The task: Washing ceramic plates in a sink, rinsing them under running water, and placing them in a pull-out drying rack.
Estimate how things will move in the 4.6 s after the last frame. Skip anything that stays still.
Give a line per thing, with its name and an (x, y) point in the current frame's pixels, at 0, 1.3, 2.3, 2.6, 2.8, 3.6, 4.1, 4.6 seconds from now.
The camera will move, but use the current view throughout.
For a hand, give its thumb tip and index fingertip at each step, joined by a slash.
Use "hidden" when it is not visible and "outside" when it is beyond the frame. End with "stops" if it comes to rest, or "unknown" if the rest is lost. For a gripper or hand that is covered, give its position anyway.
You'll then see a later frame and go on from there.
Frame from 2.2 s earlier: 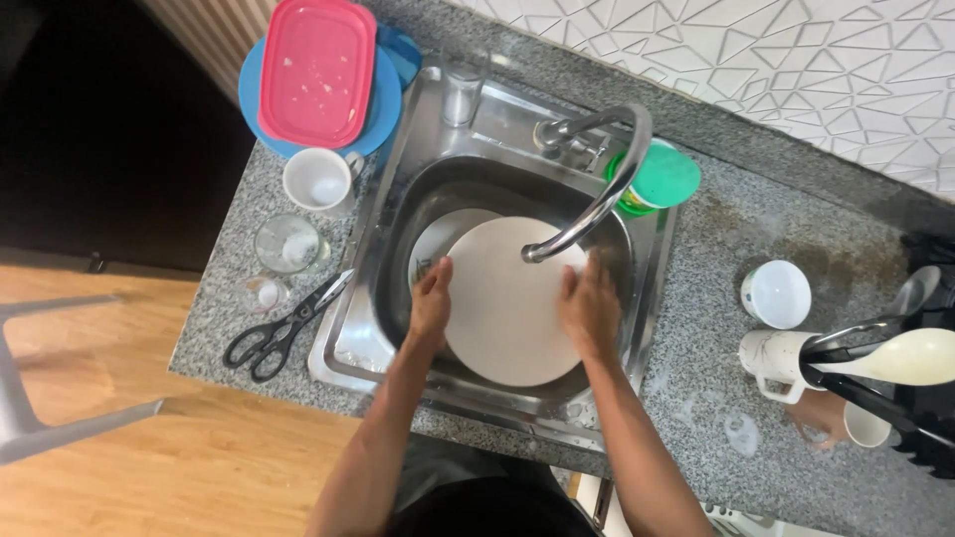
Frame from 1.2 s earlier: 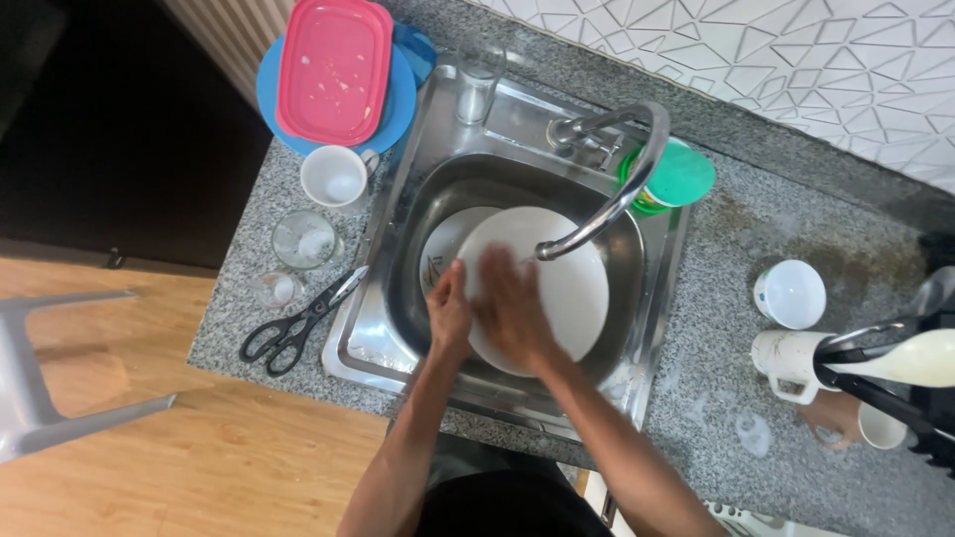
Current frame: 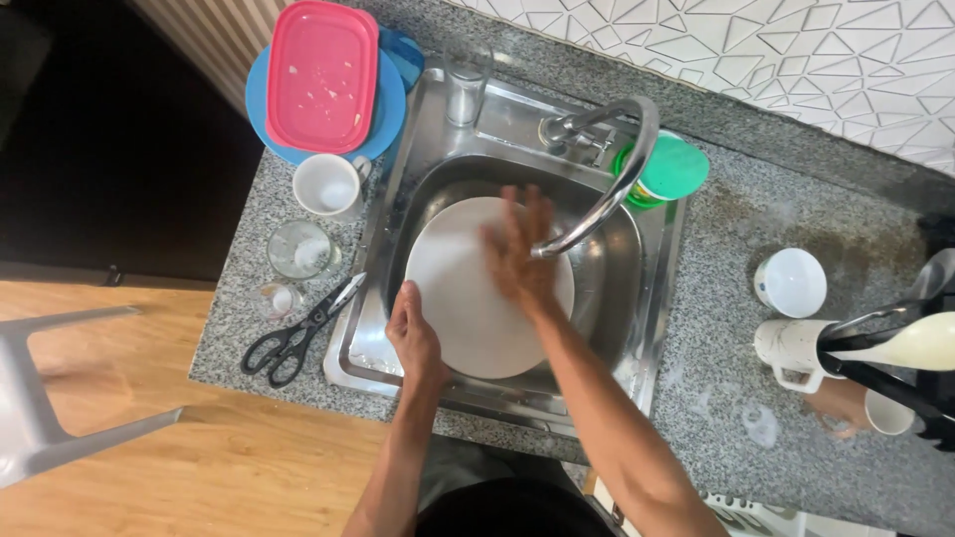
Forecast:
plain white ceramic plate: (486, 288) (550, 301) (543, 314) (541, 316) (541, 313) (536, 313) (543, 292) (520, 281)
left hand: (410, 279)/(426, 272) (535, 256)/(533, 249) (544, 266)/(540, 249) (541, 264)/(540, 247) (552, 274)/(541, 255) (567, 290)/(559, 269) (486, 251)/(478, 248) (455, 262)/(457, 268)
right hand: (483, 232)/(505, 193) (577, 298)/(589, 309) (566, 303)/(570, 298) (569, 305)/(568, 292) (569, 307)/(566, 293) (566, 305)/(563, 290) (591, 303)/(590, 304) (556, 286)/(593, 265)

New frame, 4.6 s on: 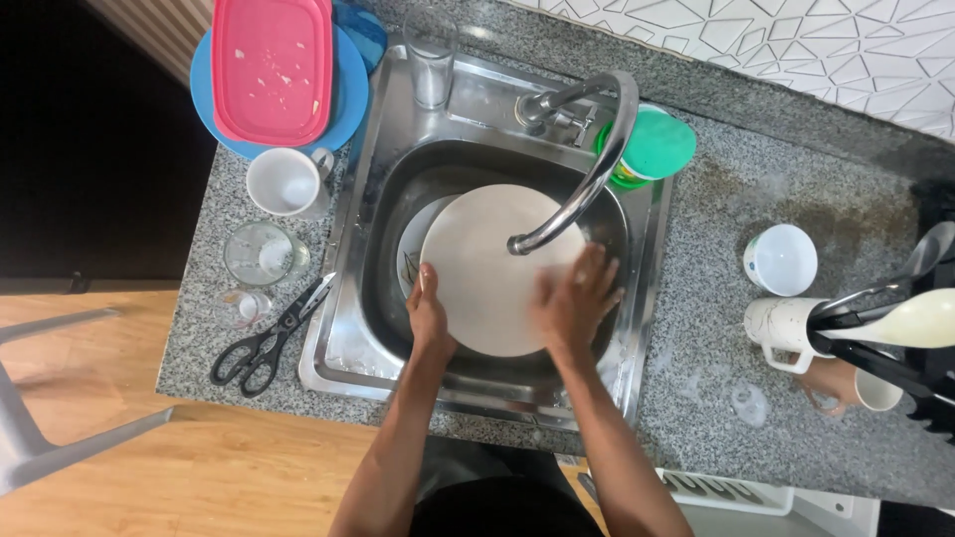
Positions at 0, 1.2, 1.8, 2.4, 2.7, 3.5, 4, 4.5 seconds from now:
plain white ceramic plate: (500, 270) (474, 263) (494, 282) (514, 269) (499, 263) (481, 283) (543, 258) (470, 259)
left hand: (429, 254)/(434, 258) (517, 319)/(515, 282) (519, 245)/(494, 188) (446, 248)/(457, 249) (444, 279)/(453, 283) (424, 280)/(433, 284) (469, 274)/(478, 277) (411, 291)/(421, 294)
right hand: (539, 272)/(576, 249) (517, 218)/(514, 222) (542, 268)/(534, 266) (580, 219)/(578, 195) (472, 226)/(492, 184) (566, 230)/(548, 244) (624, 253)/(605, 257) (505, 247)/(535, 225)

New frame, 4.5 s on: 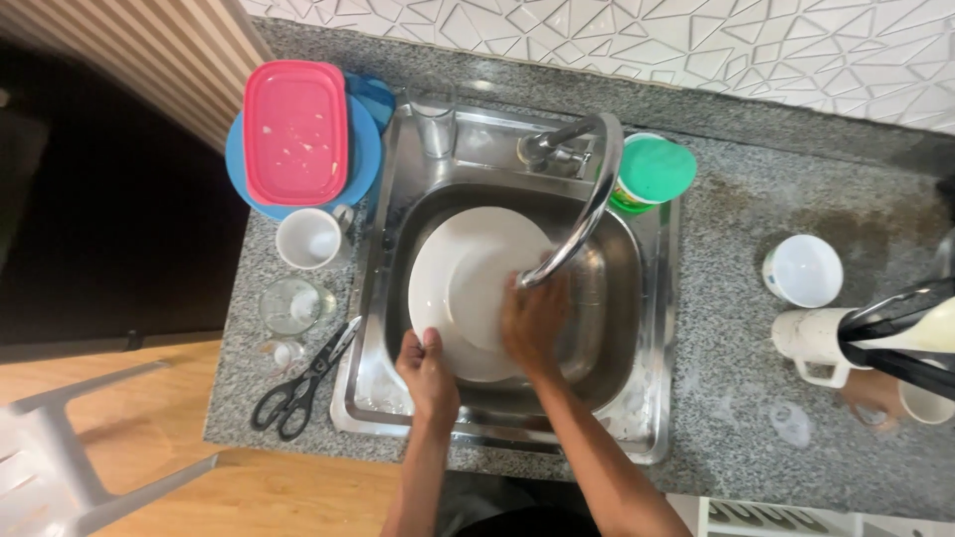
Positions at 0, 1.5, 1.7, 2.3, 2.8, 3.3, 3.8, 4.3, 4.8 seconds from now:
plain white ceramic plate: (485, 294) (542, 296) (538, 299) (485, 322) (446, 329) (451, 332) (458, 347) (489, 373) (425, 394)
left hand: (430, 329)/(440, 331) (495, 280)/(451, 264) (488, 265)/(456, 274) (459, 321)/(457, 304) (433, 352)/(416, 327) (437, 349)/(413, 323) (429, 359)/(410, 334) (443, 374)/(438, 362) (399, 430)/(378, 411)
right hand: (516, 280)/(544, 257) (611, 286)/(600, 292) (611, 285)/(597, 298) (551, 278)/(536, 298) (525, 303)/(511, 326) (563, 256)/(561, 241) (520, 319)/(497, 334) (562, 338)/(537, 366) (581, 189)/(589, 173)

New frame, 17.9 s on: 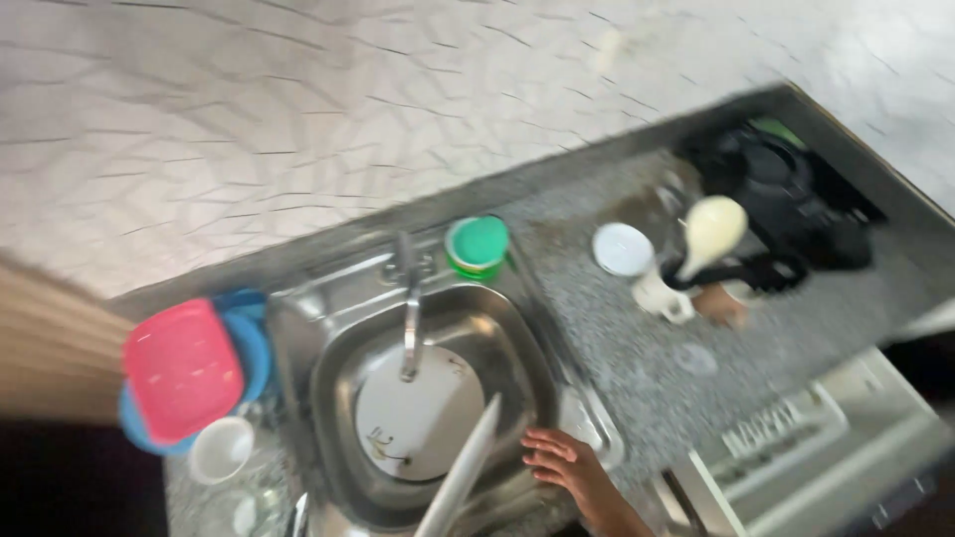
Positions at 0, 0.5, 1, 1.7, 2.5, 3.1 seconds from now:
plain white ceramic plate: hidden hidden (856, 494) (772, 406) (695, 384) (689, 389)
right hand: (537, 452)/(527, 434) (634, 481)/(628, 439) (851, 495)/(873, 452) (849, 447)/(850, 430) (839, 448)/(840, 436) (837, 447)/(839, 437)

